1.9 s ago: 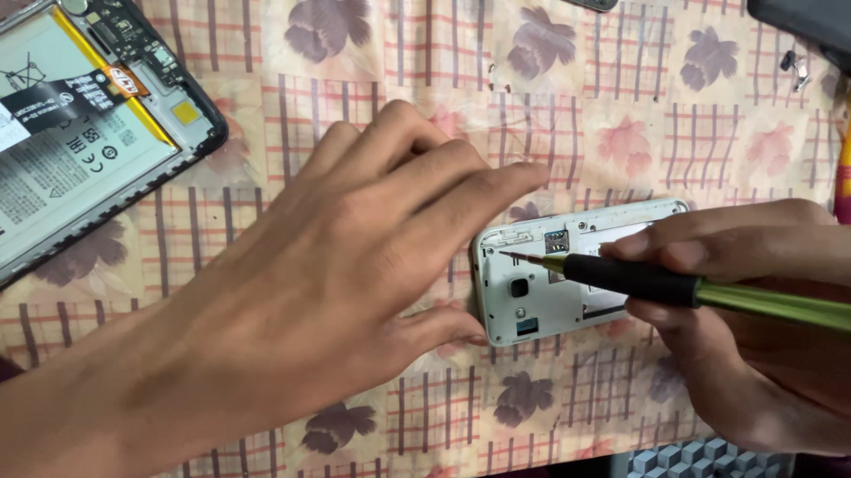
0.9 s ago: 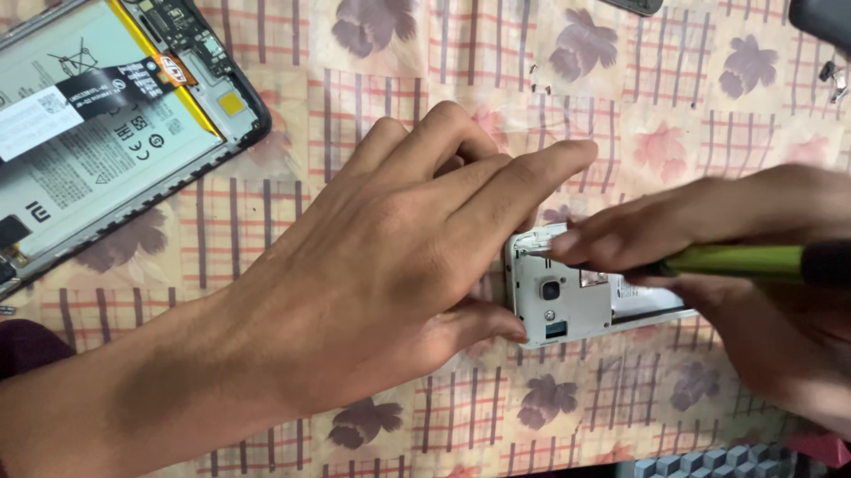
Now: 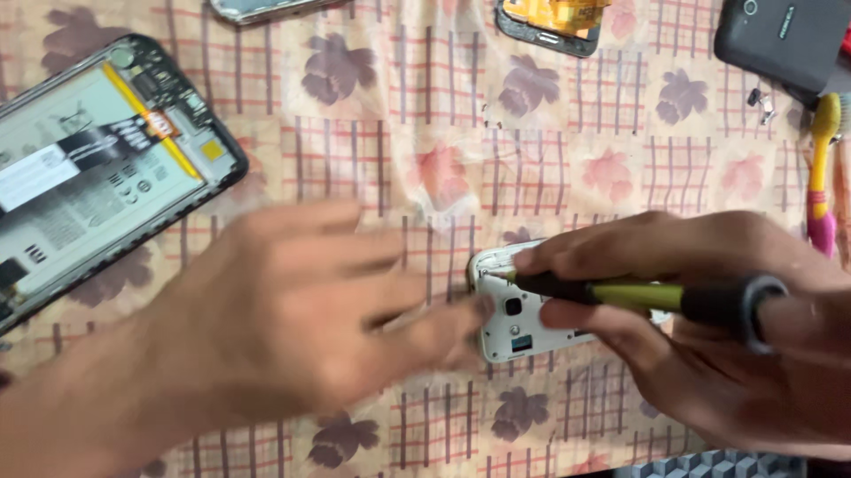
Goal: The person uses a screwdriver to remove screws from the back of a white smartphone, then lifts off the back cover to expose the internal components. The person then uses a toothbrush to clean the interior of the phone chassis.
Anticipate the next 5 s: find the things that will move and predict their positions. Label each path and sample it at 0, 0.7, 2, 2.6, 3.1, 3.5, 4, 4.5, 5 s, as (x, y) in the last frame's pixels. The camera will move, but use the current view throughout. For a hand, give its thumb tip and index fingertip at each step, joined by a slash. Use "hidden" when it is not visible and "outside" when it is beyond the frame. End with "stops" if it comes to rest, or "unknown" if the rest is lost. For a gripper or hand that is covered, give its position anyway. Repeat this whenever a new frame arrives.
green and black screwdriver: (638, 295) (632, 287) (646, 305) (645, 298) (662, 313) (738, 180) (747, 186) (756, 211) (673, 406)
white phone back cover: (548, 308) (548, 308) (548, 308) (548, 308) (548, 308) (548, 308) (548, 308) (584, 291) (561, 294)
black phone chassis: hidden (597, 320) (597, 320) (597, 320) (597, 320) (597, 320) (597, 320) (592, 281) (571, 291)
tiny screw: hidden hidden hidden (485, 274) (483, 295) hidden hidden hidden hidden
left hand: (476, 346)/(456, 308) (452, 362)/(459, 312) (457, 380)/(444, 330) (464, 336)/(469, 258) (467, 284)/(449, 286) (483, 131)/(464, 123) (479, 324)/(503, 198) (508, 338)/(514, 251) (479, 323)/(491, 285)
right hand: (596, 320)/(581, 254) (571, 297)/(564, 227) (565, 310)/(568, 292) (579, 308)/(592, 270) (638, 307)/(628, 261) (742, 229)/(739, 206) (745, 200)/(750, 184) (732, 196)/(712, 184) (610, 376)/(589, 309)

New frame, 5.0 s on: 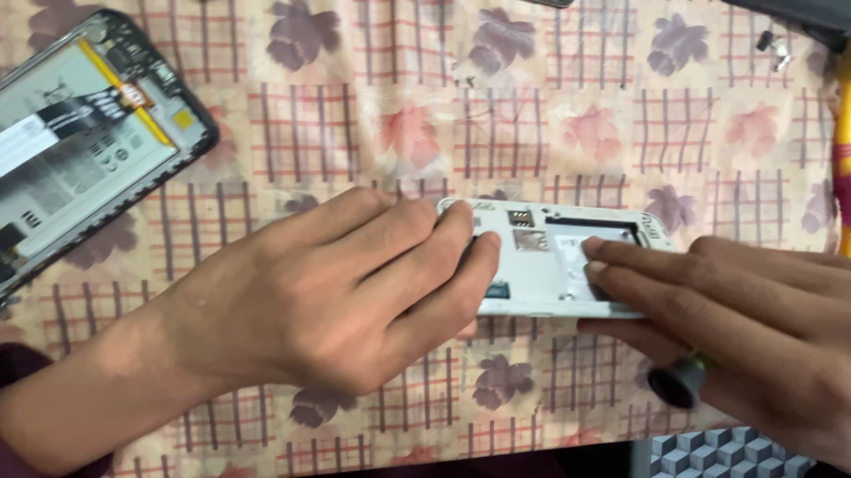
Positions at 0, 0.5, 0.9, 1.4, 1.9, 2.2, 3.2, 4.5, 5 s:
green and black screwdriver: (681, 378) (694, 404) (698, 425) (814, 305) (696, 303) (676, 280) (741, 233) outside (615, 256)
white phone back cover: (552, 259) (548, 271) (539, 283) (690, 113) stops
black phone chassis: (572, 260) (563, 273) (559, 276) (528, 283) (519, 280) (518, 280) (548, 219) (535, 160) (449, 313)
teal main circuit board: hidden hidden hidden (474, 295) (469, 295) (468, 294) hidden (456, 236) (456, 236)
thin L-shaped teal circuit board: hidden hidden hidden (583, 233) (580, 225) (577, 223) hidden (607, 198) (584, 219)
left hand: (463, 287)/(473, 247) (468, 328)/(479, 263) (459, 344)/(495, 190) (446, 360)/(481, 195) (441, 365)/(486, 217) (443, 365)/(489, 216) (503, 313)/(549, 235) (419, 132)/(446, 133) (377, 362)/(418, 278)
right hand: (615, 349)/(593, 279) (599, 357)/(588, 304) (594, 343)/(611, 311) (678, 248)/(688, 198) (639, 300)/(626, 278) (633, 303)/(630, 270) (670, 243)/(674, 161) (710, 190)/(716, 161) (632, 224)/(606, 202)

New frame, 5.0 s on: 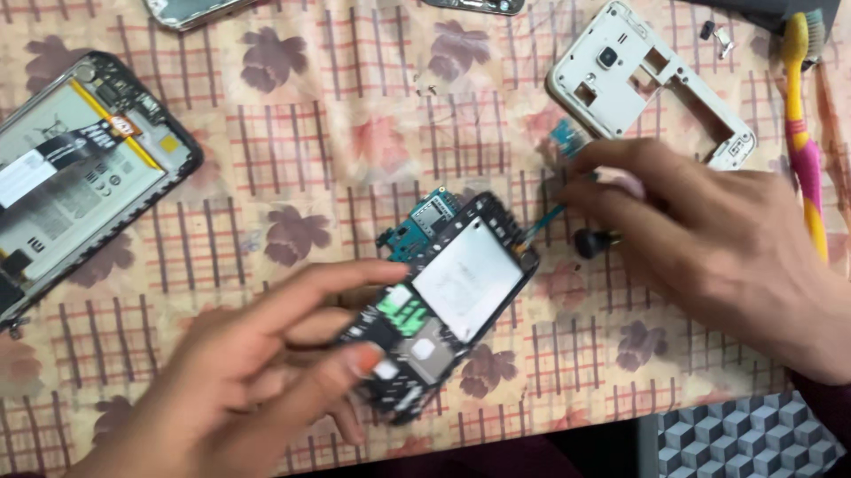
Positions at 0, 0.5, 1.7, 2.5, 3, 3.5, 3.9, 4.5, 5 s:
green and black screwdriver: (598, 242) (757, 160) (593, 133) (646, 104) stops
black phone chassis: (436, 305) (551, 256) (506, 263) (499, 254) stops
teal main circuit board: (419, 223) (446, 220) (226, 221) stops
thin L-shaped teal circuit board: (556, 206) (691, 117) (533, 104) (551, 90) stops
yellow and pink toothbrush: (799, 139) (799, 139) (799, 139) (799, 139) (636, 320) (618, 294) (629, 319) (641, 283) (595, 202)
left hand: (370, 356)/(407, 275) (468, 301)/(531, 226) (467, 359)/(492, 322) (478, 358)/(483, 260) (461, 357)/(476, 263) (457, 358)/(472, 282) (456, 358)/(474, 282) (460, 350)/(471, 281) (462, 351)/(469, 280)
right hand: (614, 210)/(586, 190) (756, 141)/(728, 108) (611, 119)/(555, 92) (766, 178)/(808, 133) (710, 334)/(684, 299) (712, 298)/(679, 277) (701, 326)/(669, 307) (715, 287)/(681, 269) (685, 207)/(648, 196)

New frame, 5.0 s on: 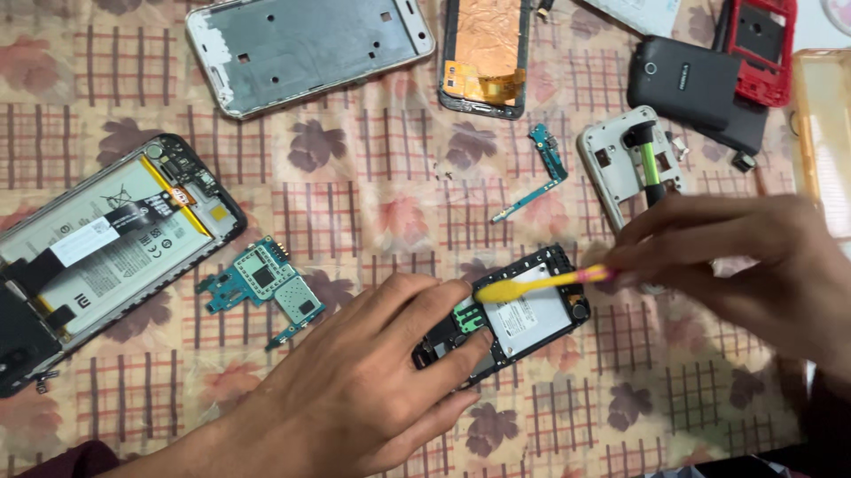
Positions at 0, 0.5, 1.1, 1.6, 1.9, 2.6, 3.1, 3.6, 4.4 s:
yellow and pink toothbrush: (585, 276) (628, 245) (625, 268) (650, 372) (633, 335) (649, 370) (657, 370) (658, 395) (642, 358)
right hand: (660, 278)/(627, 267) (651, 254)/(622, 257) (680, 277)/(645, 267) (671, 407)/(677, 386) (662, 397)/(661, 369) (661, 405)/(663, 379) (674, 404)/(674, 380) (691, 437)/(696, 411) (717, 385)/(689, 366)

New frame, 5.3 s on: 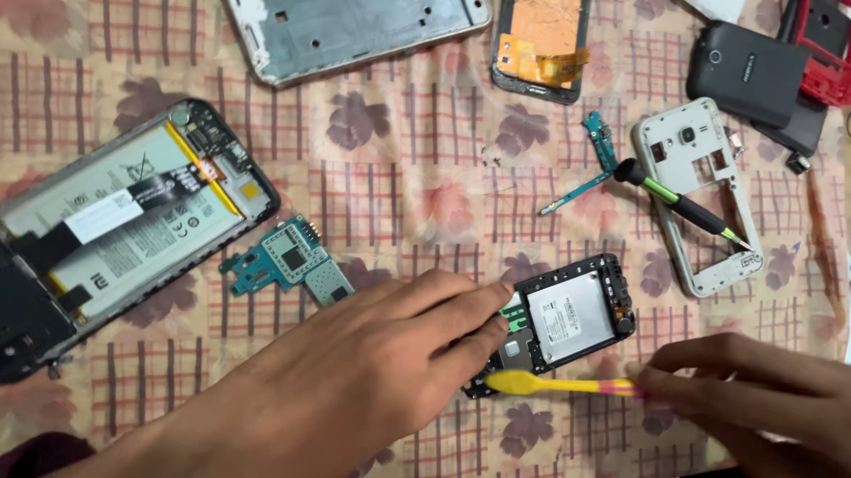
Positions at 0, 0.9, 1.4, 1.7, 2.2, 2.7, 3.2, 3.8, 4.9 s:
black phone chassis: (545, 323) (540, 301) (516, 320) (517, 370) (535, 348) stops
yellow and pink toothbrush: (605, 386) (612, 372) (594, 267) (589, 269) (601, 252) (609, 263) (587, 289) (570, 310) (613, 279)
left hand: (448, 385)/(491, 325) (447, 403)/(435, 390) (470, 366)/(490, 348) (469, 381)/(497, 369) (466, 371)/(490, 340) (460, 386)/(504, 367) (466, 385)/(512, 364) (464, 370)/(520, 362) (460, 365)/(509, 355)
right hand: (655, 400)/(615, 378) (677, 390)/(642, 367) (638, 287)/(623, 243) (637, 288)/(618, 251) (670, 281)/(634, 252) (661, 287)/(636, 280) (679, 310)/(653, 302) (653, 327)/(627, 314) (654, 304)/(623, 287)

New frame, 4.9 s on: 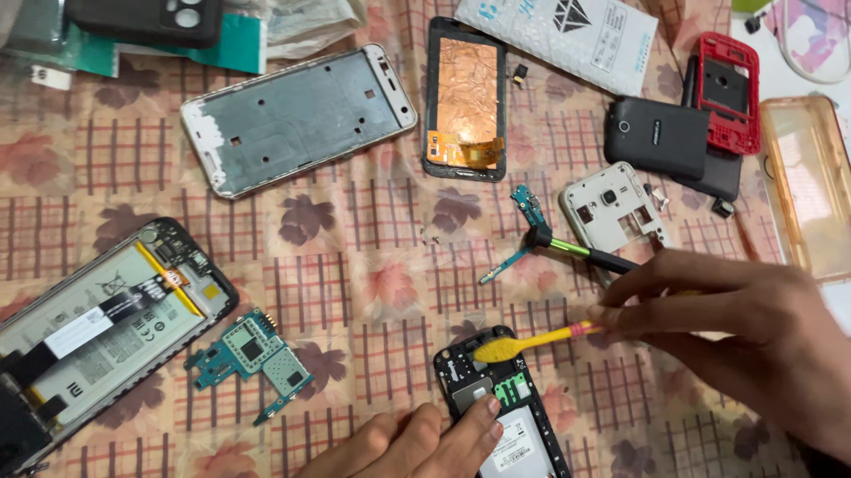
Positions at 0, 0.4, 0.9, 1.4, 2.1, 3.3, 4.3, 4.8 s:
yellow and pink toothbrush: (576, 331) (545, 339) (596, 333) (609, 394) (596, 343) (532, 397) (587, 356) (564, 401)
left hand: (438, 431)/(483, 417) (432, 432)/(477, 422) (468, 437)/(486, 417) (472, 428)/(481, 374) (465, 441)/(492, 407) outside/(446, 354) outside/(433, 335) outside/(435, 356)
right hand: (618, 352)/(586, 338) (629, 353)/(602, 340) (629, 356)/(590, 349) (653, 395)/(619, 381) (679, 363)/(646, 349) (607, 412)/(581, 401) (622, 381)/(593, 367) (623, 385)/(591, 374)

